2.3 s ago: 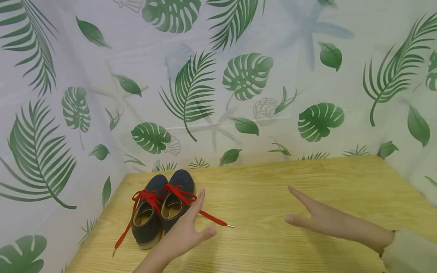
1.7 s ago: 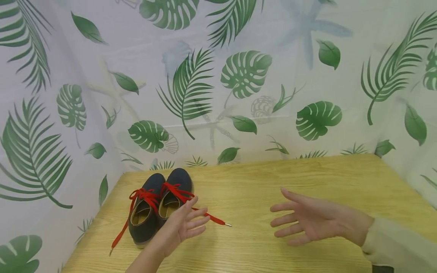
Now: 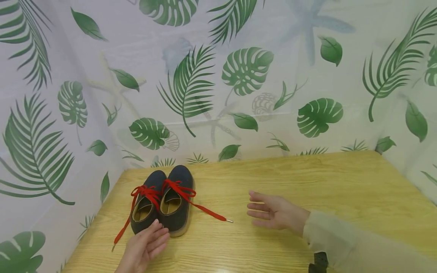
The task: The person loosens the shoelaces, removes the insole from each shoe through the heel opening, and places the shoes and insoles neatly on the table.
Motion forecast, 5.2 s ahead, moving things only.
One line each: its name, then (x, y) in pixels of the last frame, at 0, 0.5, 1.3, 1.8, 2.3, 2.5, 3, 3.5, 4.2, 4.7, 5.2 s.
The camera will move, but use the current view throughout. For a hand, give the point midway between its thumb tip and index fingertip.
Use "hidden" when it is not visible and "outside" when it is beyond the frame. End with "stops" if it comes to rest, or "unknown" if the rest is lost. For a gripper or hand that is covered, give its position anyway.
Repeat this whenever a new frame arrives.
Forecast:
navy shoe with red laces: (178, 199) (178, 199) (178, 199) (180, 197) (181, 196) (184, 195) (191, 195) (200, 195) (208, 197) (214, 200) (219, 201)
red shoelace: (178, 188) (178, 188) (178, 188) (181, 187) (183, 185) (185, 184) (191, 184) (199, 183) (208, 185) (212, 186) (218, 188)
left hand: (173, 215) (169, 211) (167, 206) (175, 205) (183, 202) (185, 201) (189, 201) (197, 201) (207, 204) (212, 206) (218, 209)
right hand: (254, 190) (228, 192) (204, 198) (197, 198) (199, 196) (201, 196) (208, 195) (216, 195) (225, 199) (231, 202) (237, 204)

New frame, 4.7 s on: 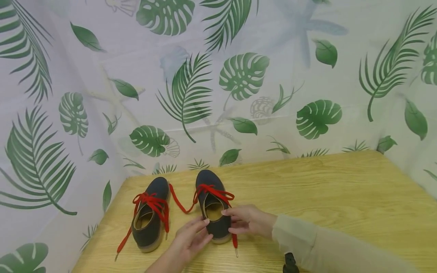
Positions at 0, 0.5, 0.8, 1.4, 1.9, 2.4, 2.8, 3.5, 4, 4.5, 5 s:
navy shoe with red laces: (214, 205) (219, 207) (222, 208) (231, 211) (238, 214) (243, 217) (249, 218) (251, 218) stops
red shoelace: (213, 191) (219, 193) (221, 194) (228, 196) (234, 199) (238, 202) (242, 203) (244, 203) (244, 204) (243, 206) (242, 207)
left hand: (214, 211) (219, 214) (223, 215) (232, 219) (241, 223) (248, 226) (257, 229) (258, 228) (250, 211) (246, 204) (246, 207)
right hand: (232, 206) (238, 209) (241, 210) (250, 213) (258, 217) (266, 219) (272, 226) (275, 227) (276, 226) stops

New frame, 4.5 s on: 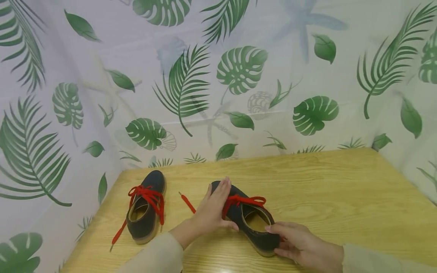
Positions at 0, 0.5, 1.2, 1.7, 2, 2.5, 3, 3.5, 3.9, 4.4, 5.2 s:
red shoelace: (238, 200) (237, 202) (235, 207) (236, 211) (237, 211) (239, 209) (242, 207) (240, 212) (240, 214) stops
left hand: (241, 198) (242, 201) (241, 206) stops
right hand: (271, 220) (272, 221) (275, 214) (277, 208) (278, 202) (280, 200) (284, 198) (286, 199) stops

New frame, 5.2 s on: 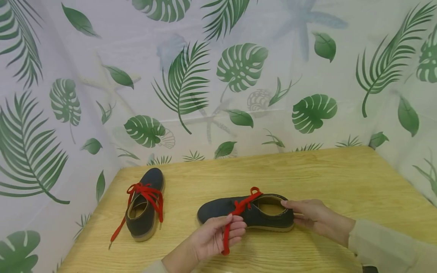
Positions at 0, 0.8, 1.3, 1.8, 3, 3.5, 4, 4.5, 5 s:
red shoelace: (237, 211) (231, 202) (228, 201) (219, 199) (202, 202) (202, 207) (203, 212) stops
left hand: (242, 210) (212, 188) (196, 181) (175, 178) (128, 188) unknown

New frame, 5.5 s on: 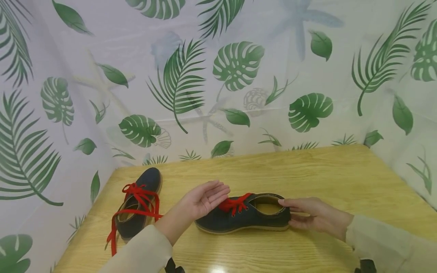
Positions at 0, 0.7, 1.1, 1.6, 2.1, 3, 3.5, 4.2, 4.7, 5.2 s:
red shoelace: (231, 205) (231, 205) (231, 205) (233, 204) (235, 205) (229, 198) (221, 195) (210, 198) (206, 202) (199, 209)
left hand: (228, 179) (244, 181) (253, 186) (254, 189) (250, 181) (214, 156) (184, 151) (131, 165) unknown

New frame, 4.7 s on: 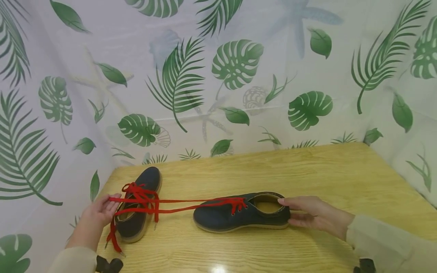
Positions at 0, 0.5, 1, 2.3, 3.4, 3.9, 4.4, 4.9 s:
red shoelace: (204, 201) (197, 207) stops

